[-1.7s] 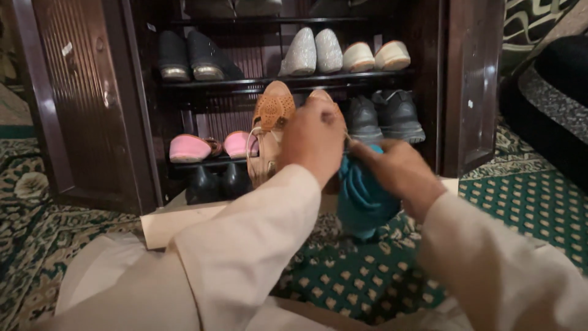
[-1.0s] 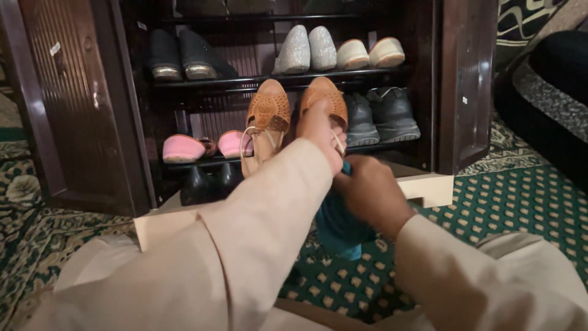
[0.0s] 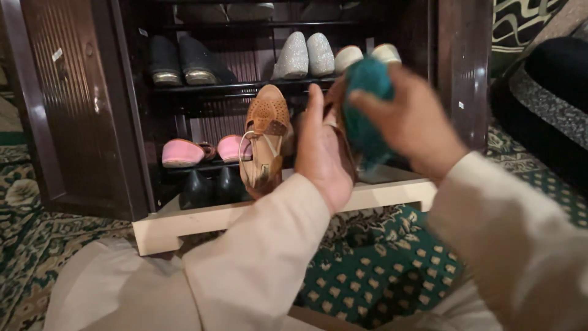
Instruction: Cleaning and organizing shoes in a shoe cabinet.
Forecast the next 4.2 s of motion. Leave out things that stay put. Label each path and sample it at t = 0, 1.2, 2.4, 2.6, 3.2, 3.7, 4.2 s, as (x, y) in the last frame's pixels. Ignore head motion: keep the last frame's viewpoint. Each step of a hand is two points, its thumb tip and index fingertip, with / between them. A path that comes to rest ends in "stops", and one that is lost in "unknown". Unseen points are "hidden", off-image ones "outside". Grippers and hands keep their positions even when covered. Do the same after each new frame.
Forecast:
tan perforated sandal: (338, 124) (335, 143) (323, 120) (322, 121) (311, 113) (312, 121) (317, 120)
teal cloth: (366, 112) (357, 145) (360, 147) (348, 158) (340, 173) (345, 176) (340, 159)
left hand: (310, 89)/(359, 85) (314, 103)/(339, 99) (287, 101)/(327, 98) (285, 102)/(329, 97) (261, 99)/(310, 94) (267, 99)/(330, 94) (281, 105)/(344, 108)
right hand: (361, 91)/(366, 81) (347, 115)/(343, 94) (366, 126)/(365, 121) (350, 144)/(354, 135) (345, 158)/(342, 152) (350, 145)/(345, 138) (342, 146)/(328, 119)

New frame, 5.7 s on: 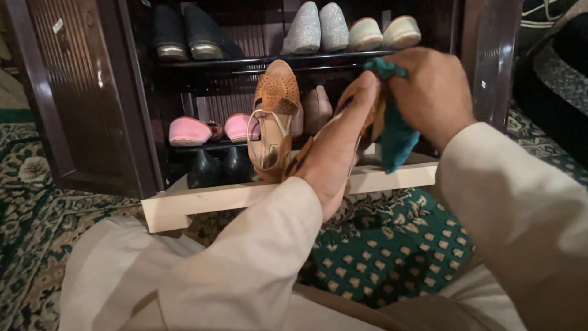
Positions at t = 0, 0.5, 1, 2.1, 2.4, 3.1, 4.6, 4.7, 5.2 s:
tan perforated sandal: (354, 120) (366, 110) (356, 100) (379, 40) (383, 42) (371, 47) (380, 56) (374, 46) (340, 70)
teal cloth: (395, 120) (407, 116) (382, 131) (376, 123) (377, 133) (386, 124) (399, 114) (426, 88) (423, 116)
left hand: (346, 70)/(362, 72) (349, 81)/(342, 81) (333, 61)/(353, 66) (345, 27)/(387, 51) outside/(416, 41) outside/(393, 35) (371, 12)/(400, 30) (415, 58)/(418, 43) (400, 145)/(405, 96)
right hand: (394, 75)/(384, 57) (401, 90)/(404, 89) (395, 95)/(395, 100) (373, 87)/(373, 81) (376, 91)/(382, 77) (391, 93)/(384, 72) (411, 93)/(406, 80) (435, 69)/(437, 58) (439, 74)/(429, 59)

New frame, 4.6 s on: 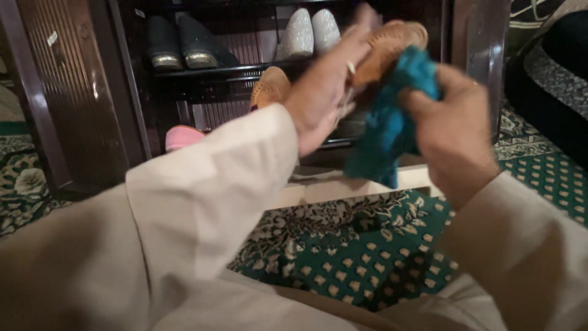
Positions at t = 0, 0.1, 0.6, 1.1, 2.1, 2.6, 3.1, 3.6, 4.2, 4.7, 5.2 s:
tan perforated sandal: (371, 64) (365, 55) (334, 78) (312, 86) (334, 93) (324, 94) (326, 84) (320, 90) (320, 76) (339, 78) (387, 78)
teal cloth: (391, 120) (415, 94) (414, 121) (345, 60) (428, 123) (405, 103) (401, 111) (392, 111) (368, 114) (376, 109) (369, 116)
left hand: (360, 23)/(389, 40) (403, 65)/(406, 52) (392, 148)/(396, 102) (377, 161)/(372, 133) (380, 169)/(393, 105) (380, 160)/(386, 94) (382, 151)/(384, 104) (386, 125)/(382, 73) (380, 49)/(396, 61) (391, 39)/(412, 56) (377, 30)/(411, 64)
right hand: (401, 98)/(396, 87) (423, 76)/(424, 66) (426, 81)/(417, 66) (365, 85)/(344, 53) (424, 85)/(418, 74) (426, 89)/(416, 73) (412, 98)/(401, 69) (399, 96)/(394, 76) (375, 113)/(375, 88) (375, 116)/(384, 89) (362, 140)/(369, 112)

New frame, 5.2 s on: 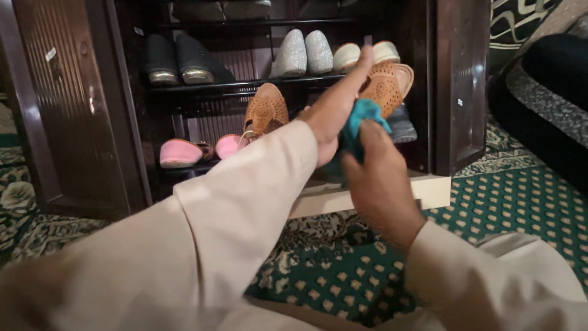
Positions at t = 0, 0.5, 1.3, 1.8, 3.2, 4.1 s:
tan perforated sandal: (375, 94) (353, 90) (351, 92) (342, 94) (348, 85) (343, 85)
teal cloth: (358, 129) (349, 154) (347, 148) (347, 163) (349, 124) (358, 161)
left hand: (364, 50)/(396, 80) (343, 75)/(355, 72) (314, 54)/(353, 65) (304, 60)/(345, 69) (310, 60)/(356, 87) (304, 56)/(359, 81)
right hand: (352, 151)/(358, 125) (354, 160)/(357, 146) (349, 142)/(350, 133) (359, 152)/(352, 129) (358, 122)/(352, 94) (362, 134)/(351, 110)

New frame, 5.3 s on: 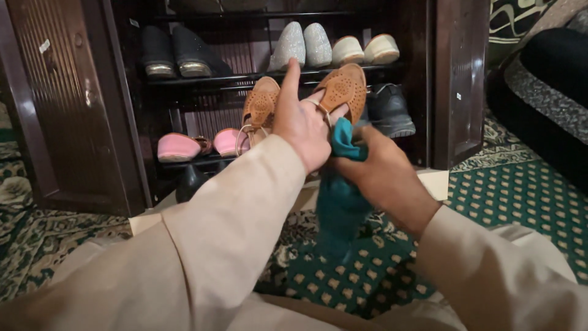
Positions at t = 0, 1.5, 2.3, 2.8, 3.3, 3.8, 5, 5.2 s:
tan perforated sandal: (338, 99) (341, 97) (342, 78) (331, 68) (333, 66) (357, 79) (313, 119) (314, 113)
teal cloth: (340, 188) (361, 174) (368, 152) (348, 177) (351, 170) (399, 117) (390, 146) (394, 155)
left hand: (292, 61)/(346, 82) (338, 81)/(346, 85) (322, 77)/(342, 73) (314, 74)/(331, 74) (313, 73)/(336, 68) (342, 68)/(366, 71) (377, 138)/(372, 136) (376, 147)/(375, 139)
right hand: (336, 162)/(344, 136) (355, 156)/(363, 117) (369, 121)/(366, 127) (352, 147)/(346, 148) (356, 147)/(347, 149) (409, 88)/(397, 84) (376, 103)/(374, 95) (386, 104)/(384, 99)

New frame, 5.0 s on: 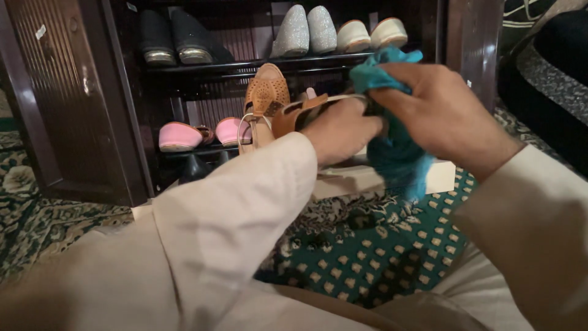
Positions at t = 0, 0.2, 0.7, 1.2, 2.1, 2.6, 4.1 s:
tan perforated sandal: (314, 106) (315, 100) (293, 104) (295, 118) (333, 114) (362, 120) (318, 113)
teal cloth: (395, 133) (400, 143) (373, 147) (366, 152) (404, 155) (421, 147) (363, 203)
left hand: (381, 125)/(376, 123) (380, 134)/(379, 126) (360, 148)/(367, 134) (349, 153)/(366, 135) (361, 148)/(379, 105) (364, 123)/(358, 95) (327, 110)/(325, 122)
right hand: (381, 88)/(378, 79) (391, 88)/(389, 83) (342, 92)/(335, 87) (332, 110)/(312, 97) (417, 106)/(416, 96) (440, 105)/(437, 105) (329, 173)/(332, 143)

